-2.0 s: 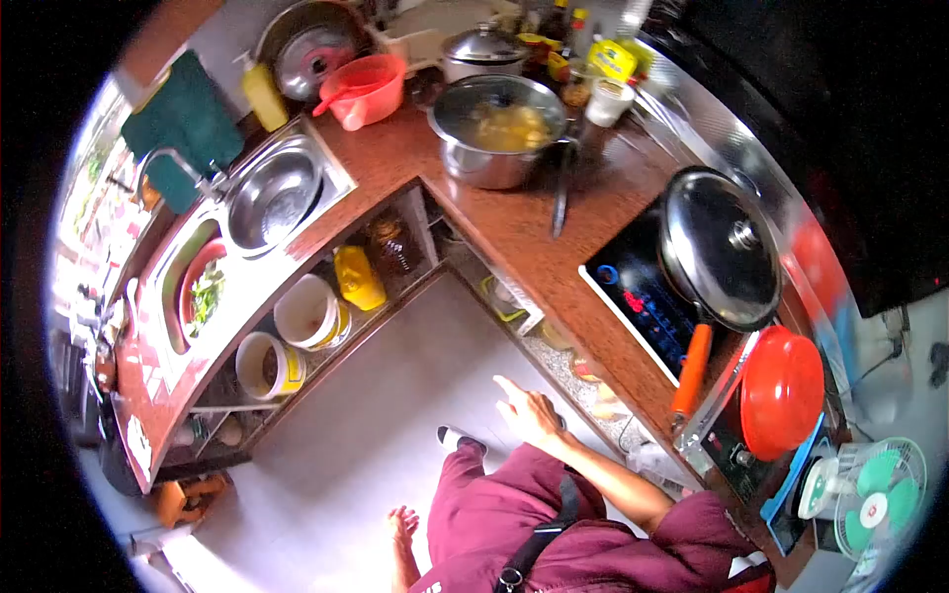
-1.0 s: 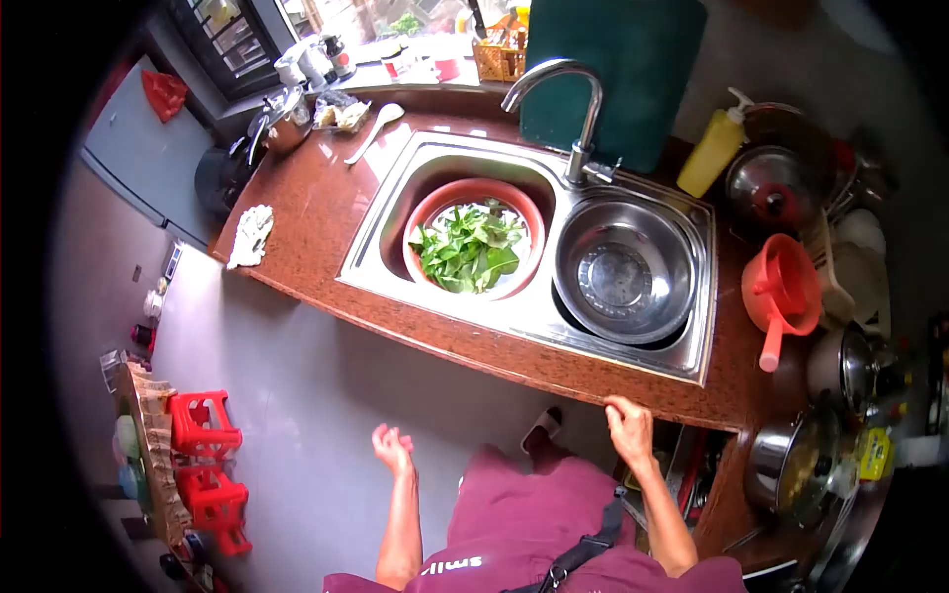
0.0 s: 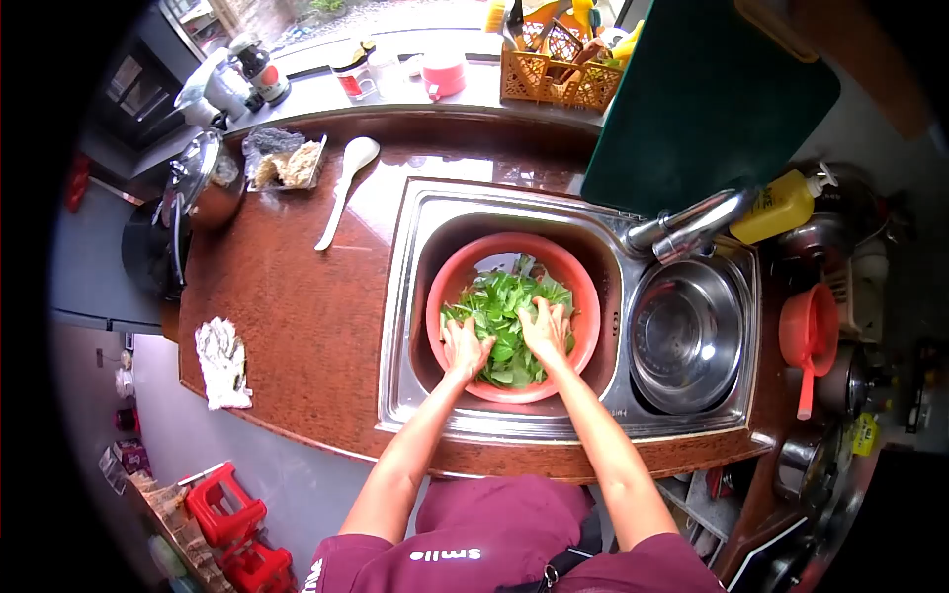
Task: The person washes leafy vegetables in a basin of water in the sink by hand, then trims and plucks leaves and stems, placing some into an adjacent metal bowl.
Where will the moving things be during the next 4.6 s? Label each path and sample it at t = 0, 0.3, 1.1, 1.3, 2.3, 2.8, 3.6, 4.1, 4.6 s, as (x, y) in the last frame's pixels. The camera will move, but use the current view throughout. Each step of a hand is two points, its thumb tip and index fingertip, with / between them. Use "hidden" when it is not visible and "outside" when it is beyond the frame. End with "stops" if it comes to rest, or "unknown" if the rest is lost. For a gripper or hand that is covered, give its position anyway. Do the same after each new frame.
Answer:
left hand: (491, 341)/(472, 320) (520, 344)/(475, 304) (503, 338)/(466, 306) (501, 337)/(475, 317) (500, 318)/(479, 289) (498, 322)/(473, 291) (494, 307)/(465, 267) (498, 321)/(475, 301) (491, 322)/(470, 305)
right hand: (521, 313)/(536, 300) (531, 323)/(545, 291) (534, 326)/(545, 298) (531, 325)/(542, 303) (520, 323)/(517, 290) (522, 324)/(524, 292) (542, 315)/(559, 279) (508, 318)/(530, 296) (513, 320)/(529, 311)

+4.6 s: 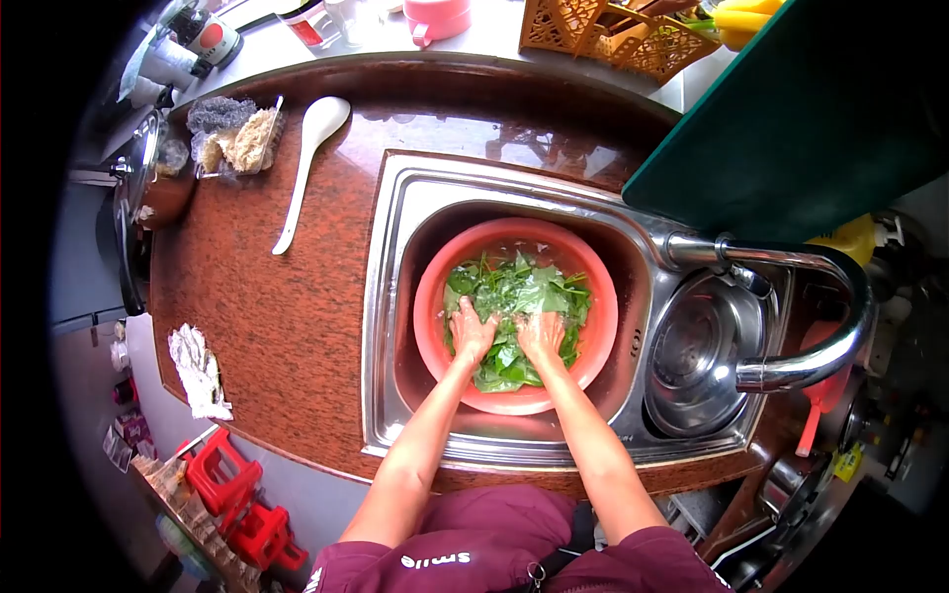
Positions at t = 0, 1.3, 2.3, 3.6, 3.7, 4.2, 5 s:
left hand: (491, 318)/(466, 297) (495, 322)/(468, 305) (474, 329)/(448, 310) (472, 317)/(457, 307) (474, 318)/(457, 308) (484, 344)/(467, 327) (475, 314)/(456, 298)
right hand: (517, 319)/(535, 307) (541, 322)/(552, 308) (535, 323)/(541, 304) (533, 308)/(547, 292) (537, 308)/(550, 293) (554, 325)/(569, 296) (501, 318)/(508, 308)

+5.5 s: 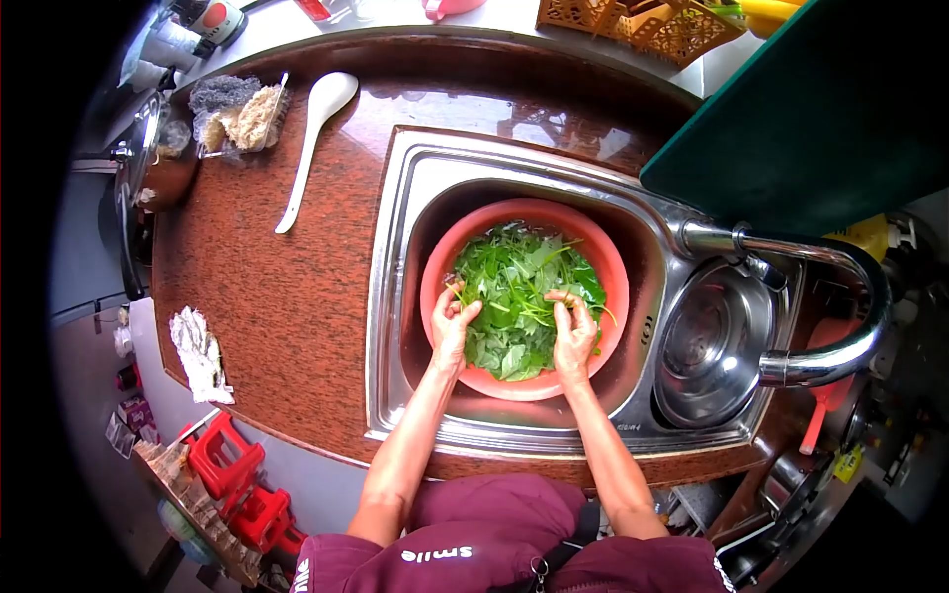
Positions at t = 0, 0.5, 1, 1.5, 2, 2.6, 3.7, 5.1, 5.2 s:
bunch of leafy green vegetables: (516, 301) (516, 299) (533, 296) (534, 288) (532, 308) (526, 367) (534, 378) (534, 366) (532, 370)
left hand: (479, 307)/(461, 285) (478, 295)/(476, 283) (535, 272)/(518, 253) (536, 281)/(532, 263) (518, 304)/(520, 301) (472, 349)/(474, 345) (525, 371)/(534, 358) (528, 358)/(535, 342) (521, 354)/(530, 328)
right hand: (559, 305)/(554, 297) (528, 327)/(540, 298) (565, 284)/(575, 270) (543, 289)/(557, 278) (561, 321)/(569, 313) (620, 347)/(612, 344) (611, 353)/(600, 350) (546, 340)/(544, 331) (574, 336)/(566, 332)

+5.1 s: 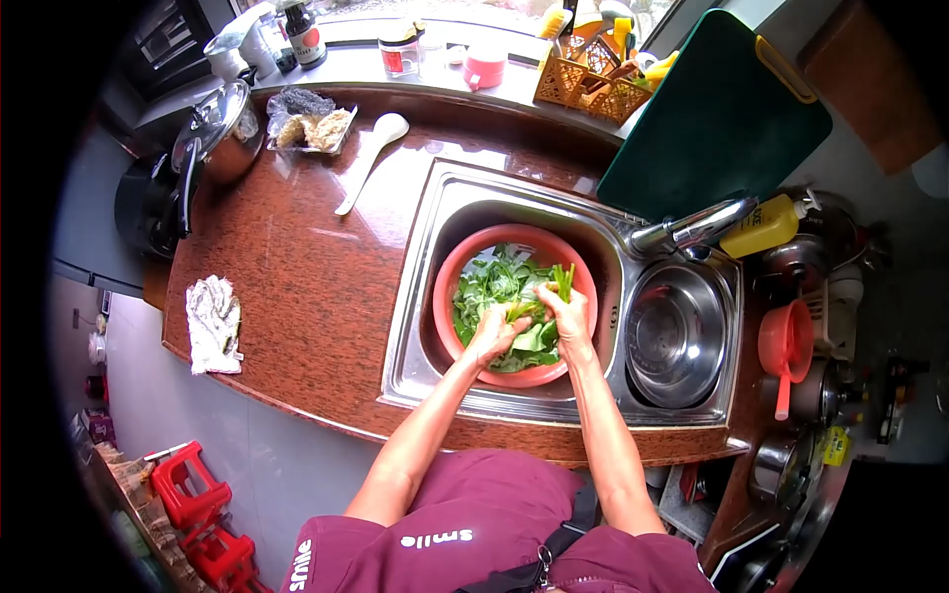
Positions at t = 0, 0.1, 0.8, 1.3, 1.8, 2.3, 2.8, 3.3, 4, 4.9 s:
bunch of leafy green vegetables: (531, 323) (530, 322) (529, 315) (526, 300) (519, 290) (500, 294) (518, 313) (531, 307) (517, 309) (523, 308)
left hand: (525, 323)/(529, 313) (521, 312)/(527, 295) (528, 299)/(528, 293) (541, 295)/(546, 276) (492, 252)/(501, 254) (478, 263)/(481, 258) (529, 301)/(543, 294) (518, 279)/(530, 285) (518, 282)/(520, 285) (515, 279)/(527, 292)
right hand: (541, 288)/(539, 287) (561, 284)/(554, 286) (538, 293)/(538, 294) (560, 263)/(543, 253) (569, 303)/(557, 297) (605, 322)/(601, 313) (545, 330)/(545, 308) (532, 323)/(557, 301) (533, 308)/(536, 298) (558, 312)/(562, 310)

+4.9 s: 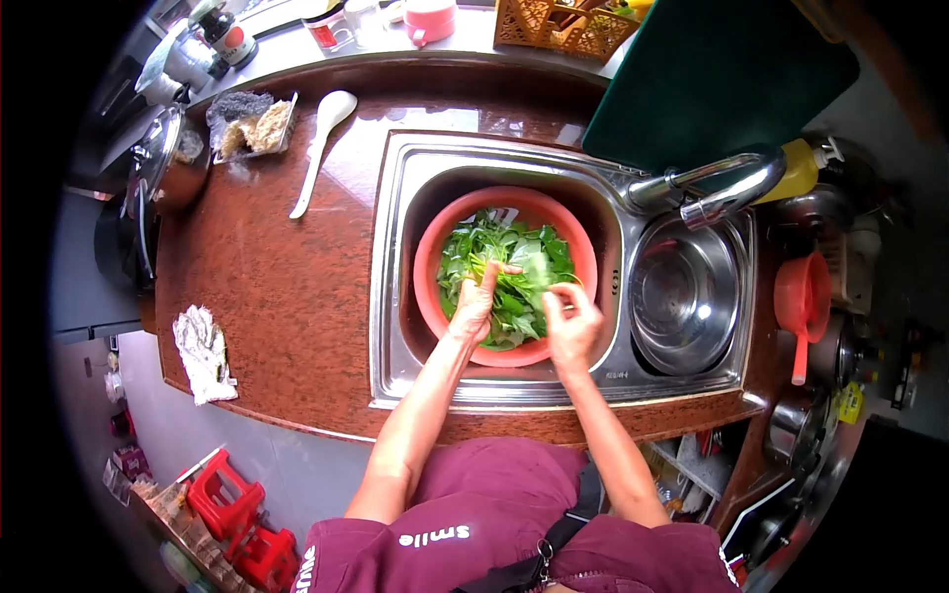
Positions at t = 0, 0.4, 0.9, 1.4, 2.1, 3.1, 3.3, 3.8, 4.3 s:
bunch of leafy green vegetables: (507, 294) (505, 297) (495, 294) (499, 292) (496, 296) (464, 297) (470, 297) (492, 300) (480, 312)
left hand: (494, 261)/(511, 272) (476, 283)/(510, 275) (471, 267)/(482, 269) (455, 265)/(468, 258) (454, 262)/(454, 263) (440, 285)/(434, 279) (451, 284)/(451, 280) (508, 291)/(500, 271) (497, 289)/(495, 291)
right hand: (548, 295)/(552, 292) (520, 307)/(522, 306) (516, 310)/(516, 303) (536, 288)/(528, 284) (524, 284)/(539, 271) (527, 267)/(532, 257) (534, 261)/(542, 255) (526, 290)/(526, 281) (510, 320)/(508, 311)

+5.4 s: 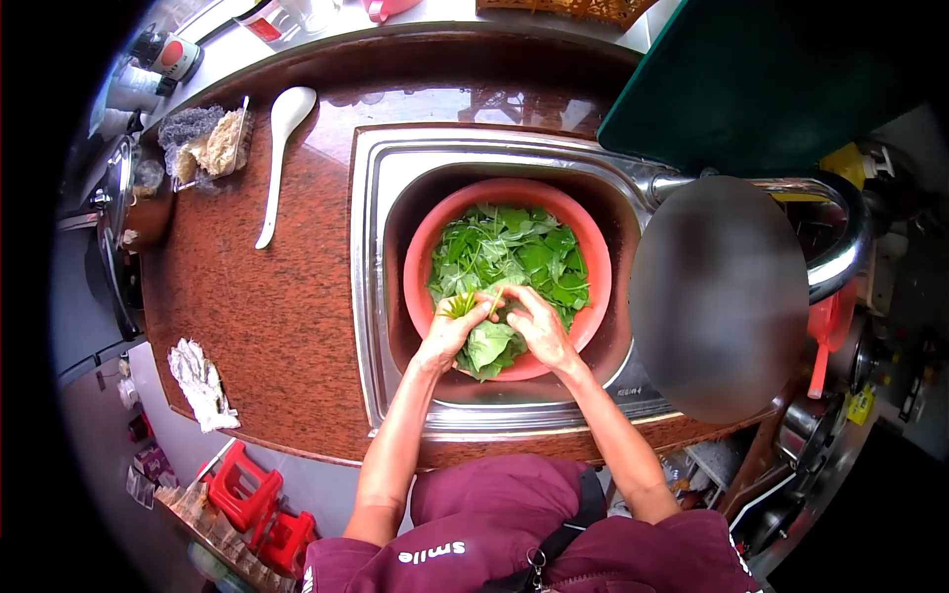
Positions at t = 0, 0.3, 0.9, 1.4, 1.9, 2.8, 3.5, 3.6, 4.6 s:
bunch of leafy green vegetables: (483, 338) (481, 341) (440, 351) (437, 348) (447, 350) (434, 348) (434, 368) (433, 366) (474, 323)
left hand: (491, 306)/(499, 304) (480, 309)/(486, 307) (423, 325)/(429, 333) (425, 323)/(431, 330) (432, 322)/(439, 329) (420, 322)/(426, 331) (413, 336)/(420, 347) (414, 336)/(421, 345) (473, 292)/(480, 288)
right hand: (506, 312)/(502, 287) (494, 324)/(491, 309) (469, 274)/(493, 267) (484, 277)/(493, 262) (549, 266)/(543, 257) (489, 258)/(505, 240) (451, 315)/(457, 289) (458, 310)/(460, 287) (480, 326)/(473, 286)

